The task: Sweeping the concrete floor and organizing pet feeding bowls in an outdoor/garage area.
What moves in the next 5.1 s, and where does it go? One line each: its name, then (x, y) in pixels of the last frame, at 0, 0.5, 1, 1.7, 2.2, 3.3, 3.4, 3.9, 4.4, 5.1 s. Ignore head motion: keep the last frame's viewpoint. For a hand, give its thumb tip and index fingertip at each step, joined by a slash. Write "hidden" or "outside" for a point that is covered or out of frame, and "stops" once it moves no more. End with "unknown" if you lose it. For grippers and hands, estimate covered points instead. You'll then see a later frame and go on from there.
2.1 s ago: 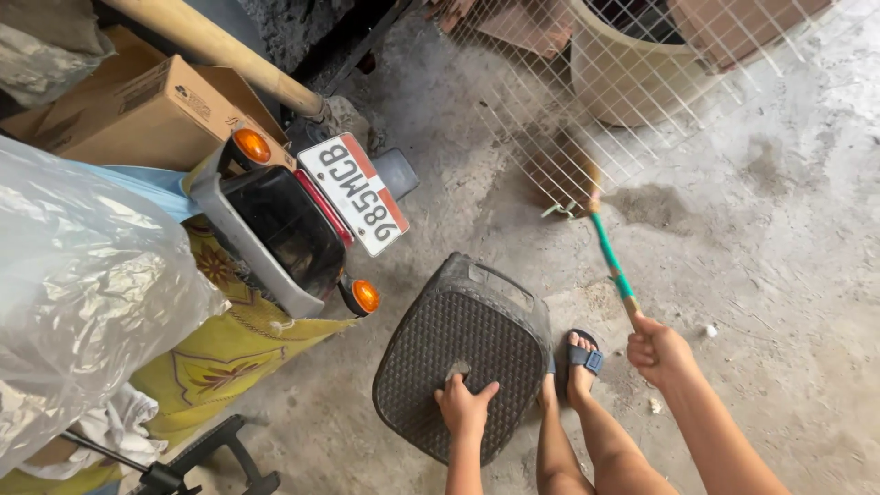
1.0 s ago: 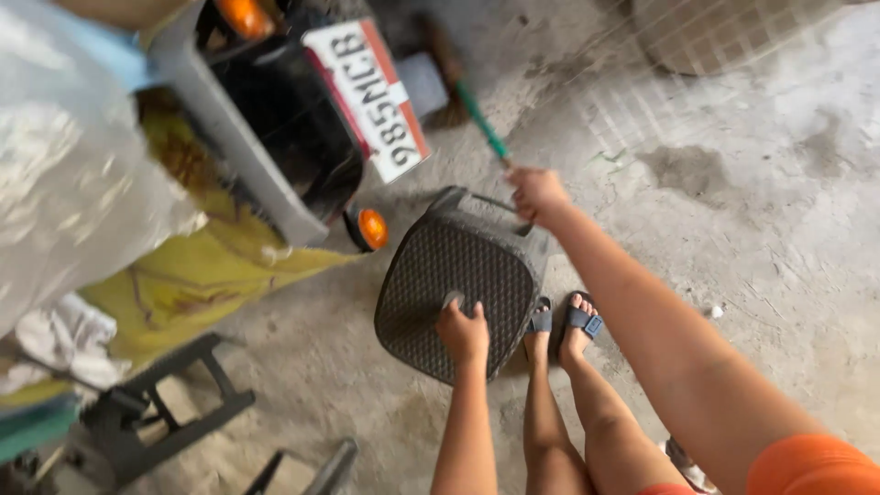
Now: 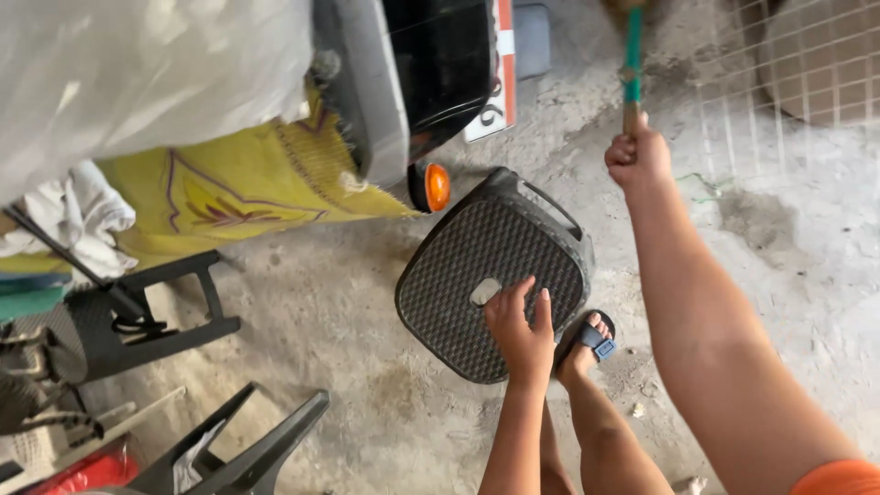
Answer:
straw broom with green handle: (634, 41) (684, 327) (521, 324) (579, 352) (779, 432) (744, 313) (731, 300) (771, 230) (838, 200) (853, 231)
dark woven plastic stool: (495, 278) (495, 278) (495, 278) (495, 278) (495, 278) (538, 284) (546, 270) (603, 190) (654, 168) (702, 190)
left hand: (544, 294)/(536, 288) (543, 375)/(547, 362) (518, 430)/(524, 415) (532, 433)/(536, 423) (504, 368)/(492, 339) (553, 320)/(525, 285) (564, 304)/(535, 272) (620, 202)/(571, 207) (658, 166)/(611, 179) (707, 218)/(654, 199)
right hand: (647, 113)/(636, 120) (621, 396)/(610, 399) (503, 415)/(504, 411) (560, 478)/(558, 455) (699, 483)/(698, 473) (751, 472)/(737, 470) (729, 459)/(713, 451) (805, 411)/(770, 395) outside/(855, 384) (876, 403)/(847, 400)

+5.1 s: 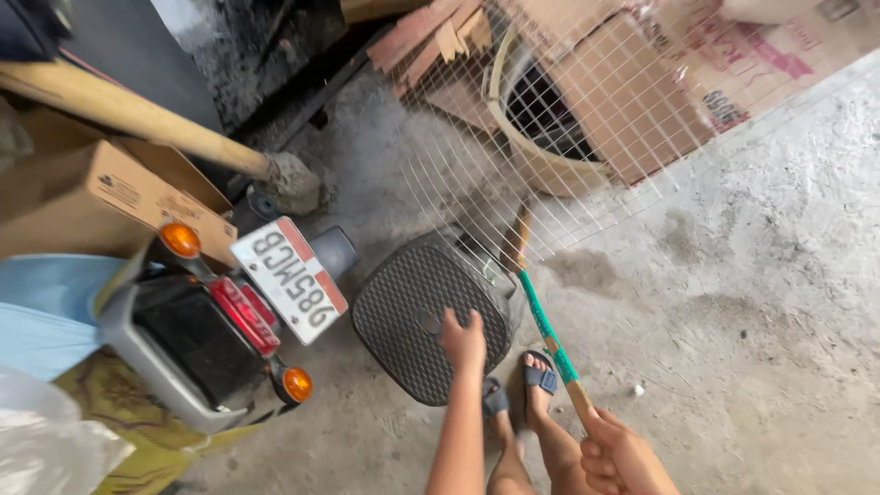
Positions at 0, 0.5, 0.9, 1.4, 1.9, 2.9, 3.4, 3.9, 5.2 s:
straw broom with green handle: (533, 300) (535, 292) (531, 277) (595, 207) (650, 127) (633, 220) (575, 330) (540, 353) (620, 453)
dark woven plastic stool: (435, 315) (462, 285) (462, 285) (462, 285) (462, 285) (462, 285) (462, 285) (451, 261) (480, 207)
white wire mesh panel: (564, 131) (564, 131) (564, 131) (624, 46) outside (616, 63) stops
left hand: (477, 312)/(446, 309) (540, 305)/(540, 319) (550, 275)/(569, 268) (580, 216)/(591, 209) (651, 108)/(663, 99) (641, 221)/(650, 225) (597, 342)/(612, 349) (557, 364)/(565, 362) (618, 403)/(620, 378)
right hand: (588, 412)/(582, 415) (622, 302)/(598, 309) (704, 124)/(721, 137) outside outside (673, 159)/(660, 169) (542, 258)/(547, 259) (487, 238)/(510, 220) (676, 425)/(681, 417)

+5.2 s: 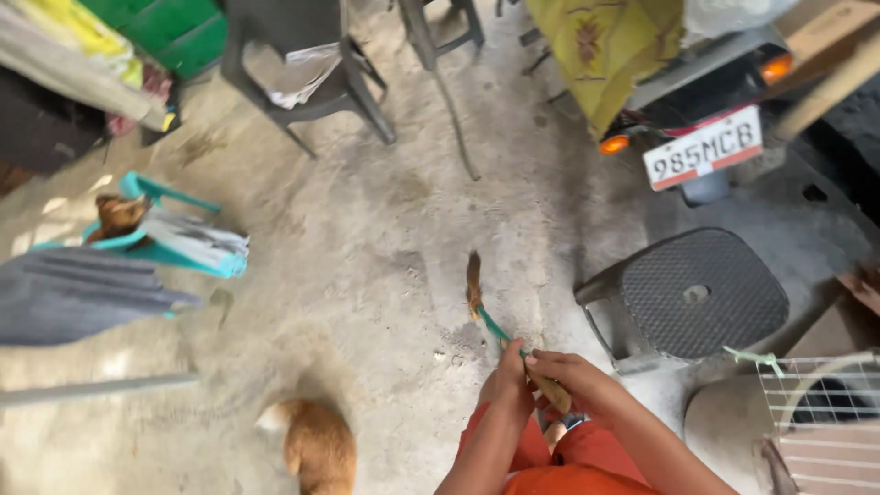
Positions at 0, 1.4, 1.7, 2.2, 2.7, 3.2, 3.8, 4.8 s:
straw broom with green handle: (491, 325) (464, 167) (412, 240) (454, 89) (401, 201) (312, 95) (299, 85) (305, 90)
light grey cloth: (305, 76) (305, 76) (305, 76) (305, 76) (305, 76) (305, 76) (305, 76) (289, 54)
left hand: (517, 341)/(530, 353) (322, 174)/(332, 181) (339, 180)/(346, 184) (374, 109)/(380, 112) (362, 124)/(366, 120) (340, 99)/(337, 102) (311, 74)/(307, 71) (319, 77)/(317, 77)
right hand: (534, 357)/(523, 372) (470, 187)/(472, 191) (440, 256)/(434, 256) (484, 98)/(486, 104) (433, 209)/(435, 209) (321, 68)/(327, 83) (354, 82)/(356, 92) (290, 76)/(287, 76)

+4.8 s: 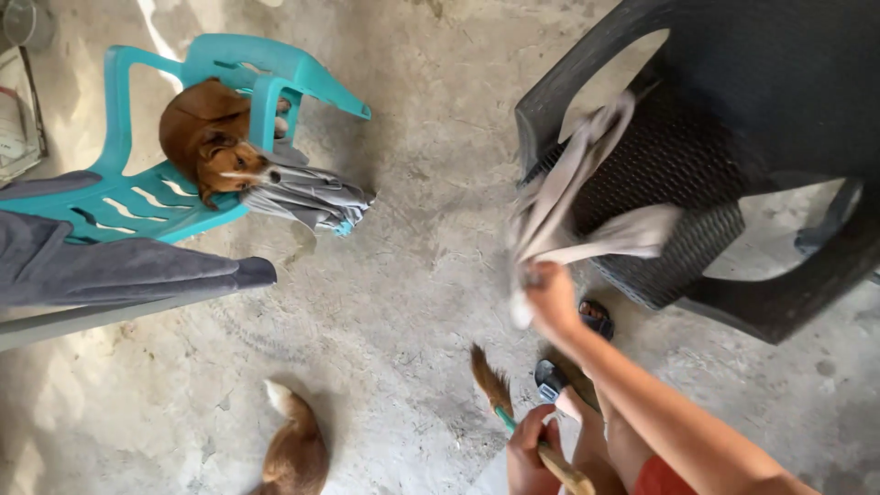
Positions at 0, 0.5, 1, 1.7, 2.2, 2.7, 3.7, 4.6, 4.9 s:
straw broom with green handle: (507, 419) (442, 489) (520, 446) (561, 345) (556, 247) (505, 161) (498, 193) (492, 224) (589, 208)
light grey cloth: (571, 213) (444, 413) (635, 416) (877, 231) (831, 104) (640, 200) outside stops
dark plastic armchair: (708, 165) (708, 165) (708, 165) (708, 165) (708, 165) (708, 165) (705, 177) (739, 293) (809, 377)
left hand: (554, 422)/(552, 410) (467, 475)/(425, 434) (551, 438)/(547, 419) (654, 289)/(651, 270) (554, 103)/(548, 92) (510, 170)/(515, 151) (493, 200)/(499, 181) (548, 207)/(527, 197) (646, 224)/(637, 208)
right hand: (524, 284)/(521, 270) (463, 378)/(433, 369) (564, 469)/(540, 407) outside outside (776, 232)/(759, 222) (713, 336)/(751, 331) (717, 469)/(744, 485) outside

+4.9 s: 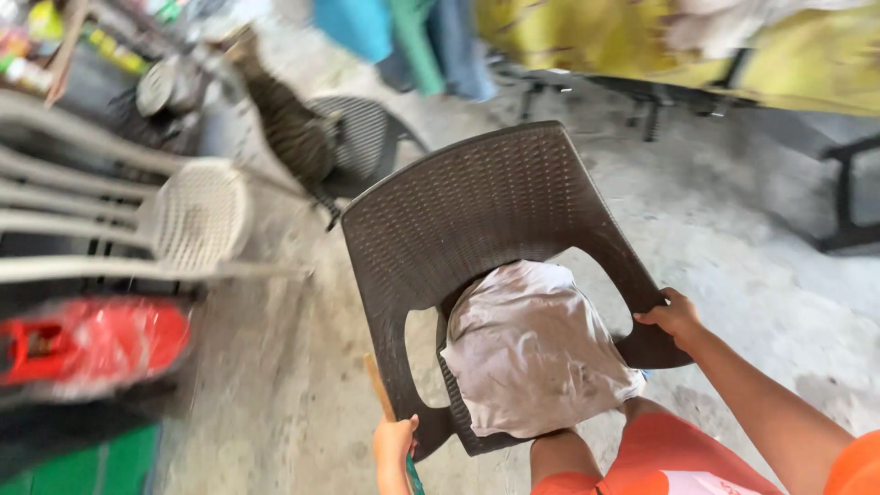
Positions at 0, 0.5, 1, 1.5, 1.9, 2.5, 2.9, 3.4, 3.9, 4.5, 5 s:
straw broom with green handle: (410, 465) (502, 245) (541, 217) (580, 238) (610, 318) (743, 422) (838, 463) (778, 486) outside (826, 456) (734, 474)
dark plastic armchair: (502, 275) (675, 208) (708, 192) (731, 178) (789, 168) stops
left hand: (416, 416)/(407, 422) (508, 260)/(493, 249) (547, 234)/(533, 227) (583, 246)/(587, 240) (636, 359)/(649, 347) (699, 430)/(704, 421) (761, 487)/(764, 481) outside outside (765, 481)/(761, 476) (792, 467)/(783, 455)
right hand: (638, 316)/(651, 297) (780, 312)/(818, 310) (803, 294)/(839, 298) (780, 310)/(833, 311) (669, 371)/(639, 375) (743, 461)/(740, 464) outside outside outside (761, 485)/(754, 486) outside

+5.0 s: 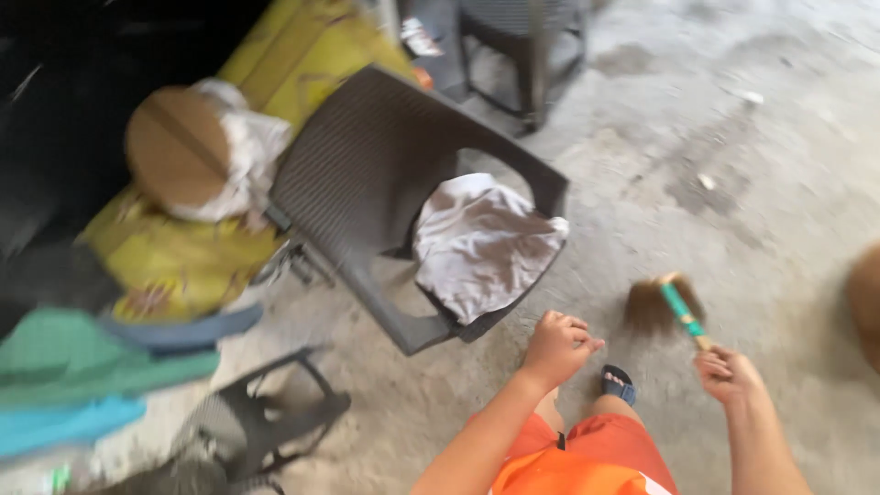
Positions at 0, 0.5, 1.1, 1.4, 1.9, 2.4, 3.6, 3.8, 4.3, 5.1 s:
straw broom with green handle: (677, 302) (543, 240) (436, 286) (493, 142) (483, 119) (403, 151) (445, 149) (484, 239) (520, 312) (462, 398)
left hand: (599, 343)/(590, 341) (475, 334)/(471, 334) (355, 310)/(357, 306) (355, 250)/(358, 247) (367, 166)/(371, 166) (368, 145)/(373, 147) (445, 132)/(442, 142) (475, 151)/(478, 155) (489, 193)/(492, 196) (491, 251)/(494, 255)
right hand: (709, 343)/(713, 348) (546, 314)/(553, 318) (470, 296)/(472, 292) (499, 183)/(499, 184) (493, 143)/(487, 147) (425, 177)/(425, 176) (417, 210)/(424, 203) (427, 268)/(439, 272) (488, 296)/(490, 297) (432, 376)/(433, 374)

